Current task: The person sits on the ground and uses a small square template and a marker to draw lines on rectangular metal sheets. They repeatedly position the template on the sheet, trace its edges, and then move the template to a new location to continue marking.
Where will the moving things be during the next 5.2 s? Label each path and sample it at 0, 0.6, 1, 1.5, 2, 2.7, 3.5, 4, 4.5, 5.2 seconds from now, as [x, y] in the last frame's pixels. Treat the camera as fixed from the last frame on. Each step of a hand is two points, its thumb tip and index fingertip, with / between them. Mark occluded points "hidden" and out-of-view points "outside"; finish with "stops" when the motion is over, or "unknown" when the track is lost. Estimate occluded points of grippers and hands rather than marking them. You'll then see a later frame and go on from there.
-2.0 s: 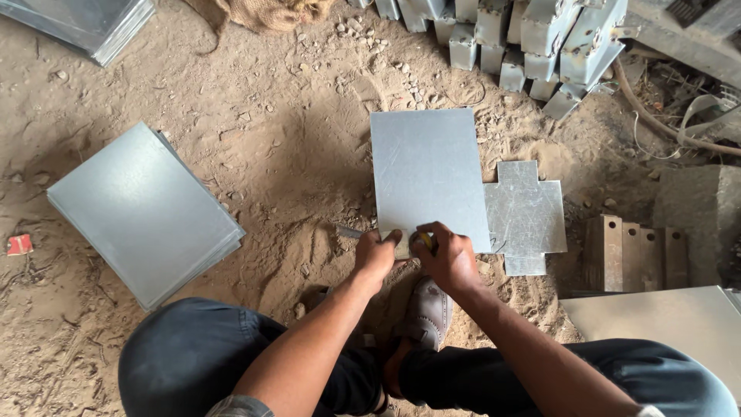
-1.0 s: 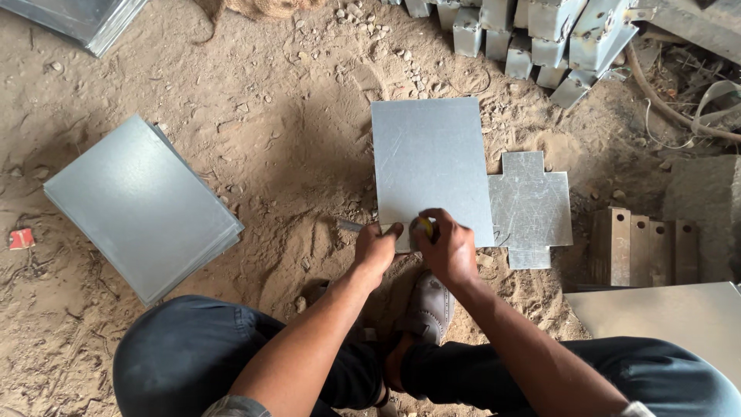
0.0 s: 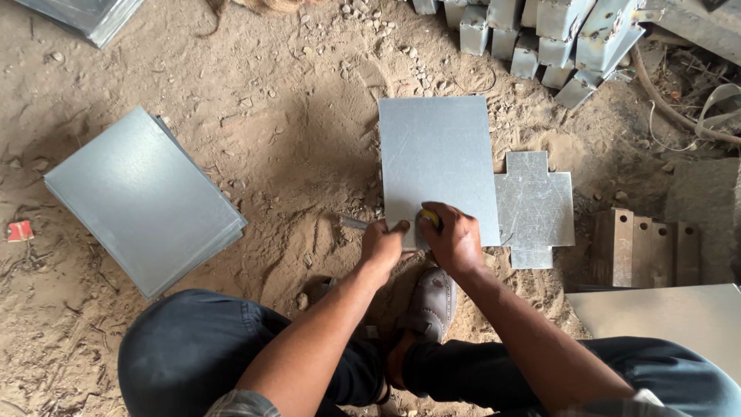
yellow and black marking tool: [428, 218] [429, 214] [432, 243] [434, 215] [436, 235] [431, 240] [415, 205] [402, 208] stops
right hand: [423, 217]/[426, 203] [425, 212]/[428, 200] [425, 241]/[425, 232] [429, 219]/[434, 203] [436, 238]/[434, 225] [431, 242]/[429, 232] [416, 209]/[412, 199] [401, 207]/[398, 204] [398, 207]/[395, 208] [400, 211]/[397, 212]

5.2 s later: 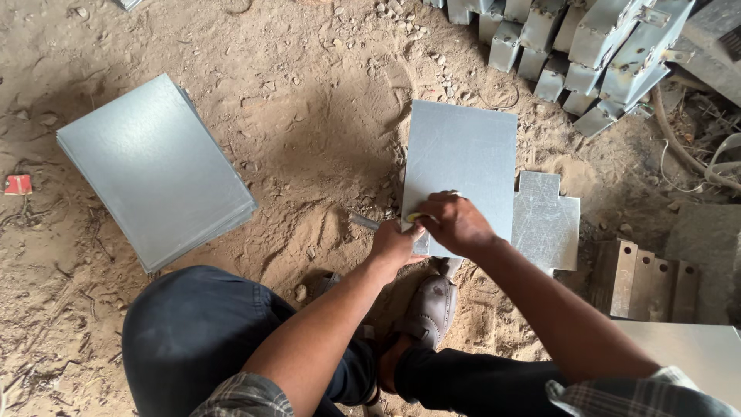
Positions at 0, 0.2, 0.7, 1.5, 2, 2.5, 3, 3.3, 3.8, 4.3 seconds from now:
yellow and black marking tool: [416, 218] [409, 218] [404, 217] [409, 214] [400, 214] [402, 214] [405, 216] [401, 214] [463, 218] [443, 225]
right hand: [417, 217]/[413, 217] [410, 215]/[407, 218] [408, 213]/[402, 213] [414, 213]/[411, 211] [405, 215]/[404, 218] [401, 215]/[399, 214] [407, 217]/[404, 216] [404, 216]/[402, 218] [460, 220]/[459, 220] [439, 225]/[447, 215]

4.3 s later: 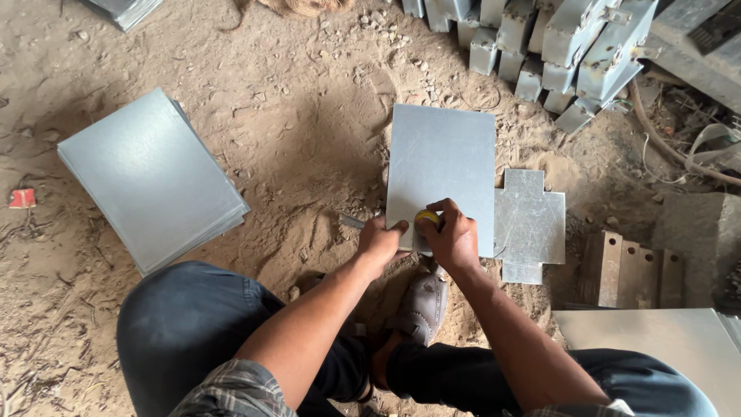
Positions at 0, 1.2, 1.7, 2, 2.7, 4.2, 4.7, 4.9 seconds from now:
rectangular metal sheet: [441, 180] [441, 185] [410, 190] [424, 186] [418, 193] [416, 174] [432, 154] [432, 154]
small square metal template: [401, 235] [399, 238] [414, 263] [418, 274] [355, 195] [351, 204] [361, 209] [370, 181]
yellow and black marking tool: [427, 219] [426, 286] [463, 240] [488, 221] [470, 246] [457, 237] [494, 207] [573, 199]
left hand: [401, 224]/[404, 224] [405, 227]/[404, 228] [411, 259]/[412, 269] [420, 274]/[412, 273] [359, 191]/[344, 184] [354, 197]/[346, 199] [360, 208]/[352, 217] [362, 185]/[359, 185]
right hand: [423, 219]/[431, 209] [427, 278]/[425, 273] [467, 232]/[465, 229] [501, 216]/[514, 199] [483, 232]/[476, 229] [471, 224]/[464, 225] [515, 197]/[504, 197] [601, 197]/[592, 195]

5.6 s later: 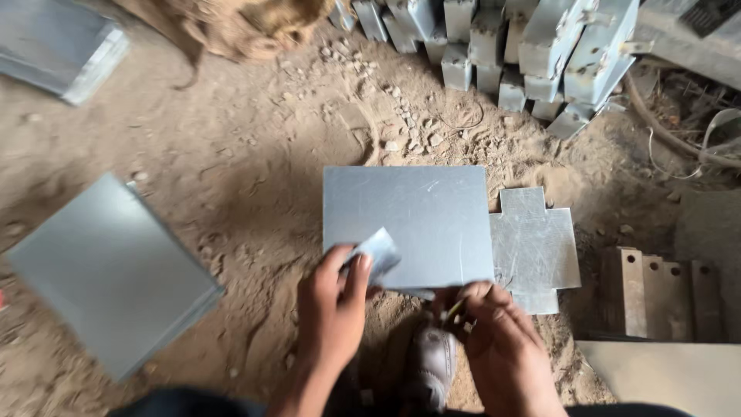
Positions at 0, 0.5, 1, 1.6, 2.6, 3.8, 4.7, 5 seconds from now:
rectangular metal sheet: [406, 226] [406, 226] [406, 226] [406, 226] [406, 226] [406, 226] [407, 244] [408, 244]
small square metal template: [374, 256] [357, 289] [342, 258] [341, 279] [345, 286] [348, 291] [356, 286] [361, 285]
yellow and black marking tool: [455, 313] hidden hidden hidden hidden [477, 279] [485, 288] [449, 267]
left hand: [368, 256]/[371, 251] [345, 291]/[350, 288] [334, 255]/[338, 258] [332, 273]/[327, 269] [338, 282]/[330, 270] [344, 293]/[333, 290] [347, 286]/[338, 278] [347, 288]/[345, 286]
right hand: [487, 307]/[471, 304] [413, 322]/[403, 316] [411, 336]/[392, 322] outside/[429, 403] outside [475, 279]/[465, 255] [476, 277]/[485, 245] [441, 273]/[434, 261]

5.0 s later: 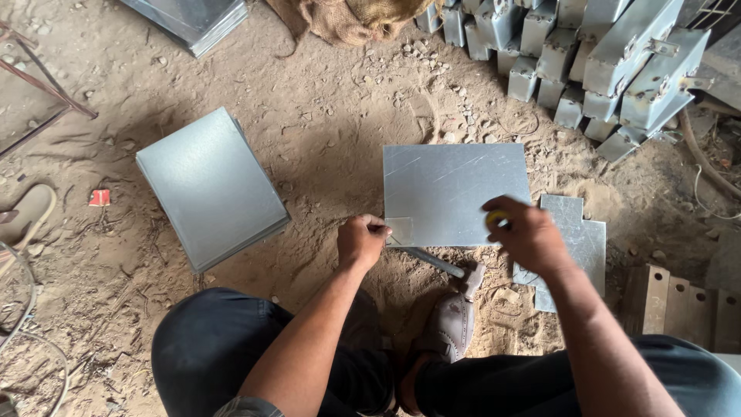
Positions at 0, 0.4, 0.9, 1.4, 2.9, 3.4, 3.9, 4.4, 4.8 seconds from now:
yellow and black marking tool: [497, 219] [442, 284] [443, 279] stops
left hand: [386, 231]/[383, 229] [387, 231]/[384, 228] [402, 238]/[383, 200] [388, 251]/[388, 215] stops
right hand: [488, 223]/[482, 211] [440, 288]/[429, 285] [442, 283]/[431, 278] [441, 281]/[430, 273] stops

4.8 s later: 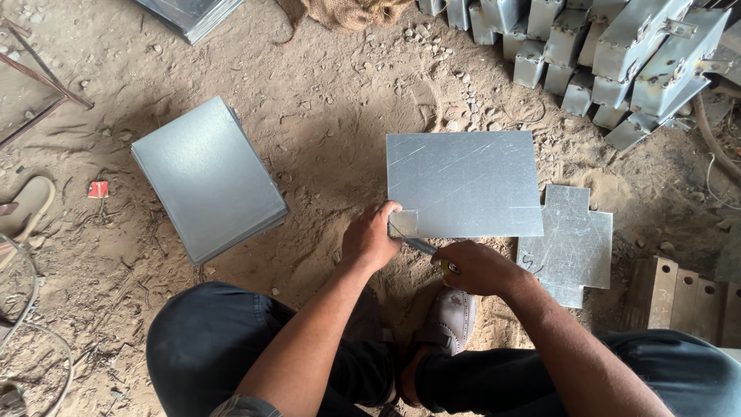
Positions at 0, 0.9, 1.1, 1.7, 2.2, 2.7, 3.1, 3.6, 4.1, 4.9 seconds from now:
yellow and black marking tool: [448, 268] [447, 267] [446, 266] [446, 266] [447, 267] [446, 268] [443, 278] [460, 260] [445, 274] [436, 290]
left hand: [398, 243]/[393, 207] [392, 243]/[392, 209] [393, 242]/[392, 208] [392, 242]/[392, 207] [364, 237]/[375, 194] [385, 215]/[384, 219] [394, 221]/[388, 222] [397, 225]/[391, 230] [399, 225]/[395, 230] [391, 234]/[382, 231]
right hand: [444, 276]/[433, 263] [445, 276]/[435, 262] [444, 275]/[433, 261] [444, 274]/[433, 261] [444, 275]/[432, 261] [444, 277]/[433, 263] [440, 281]/[418, 261] [453, 277]/[433, 224] [439, 274]/[415, 251] [438, 297]/[408, 269]

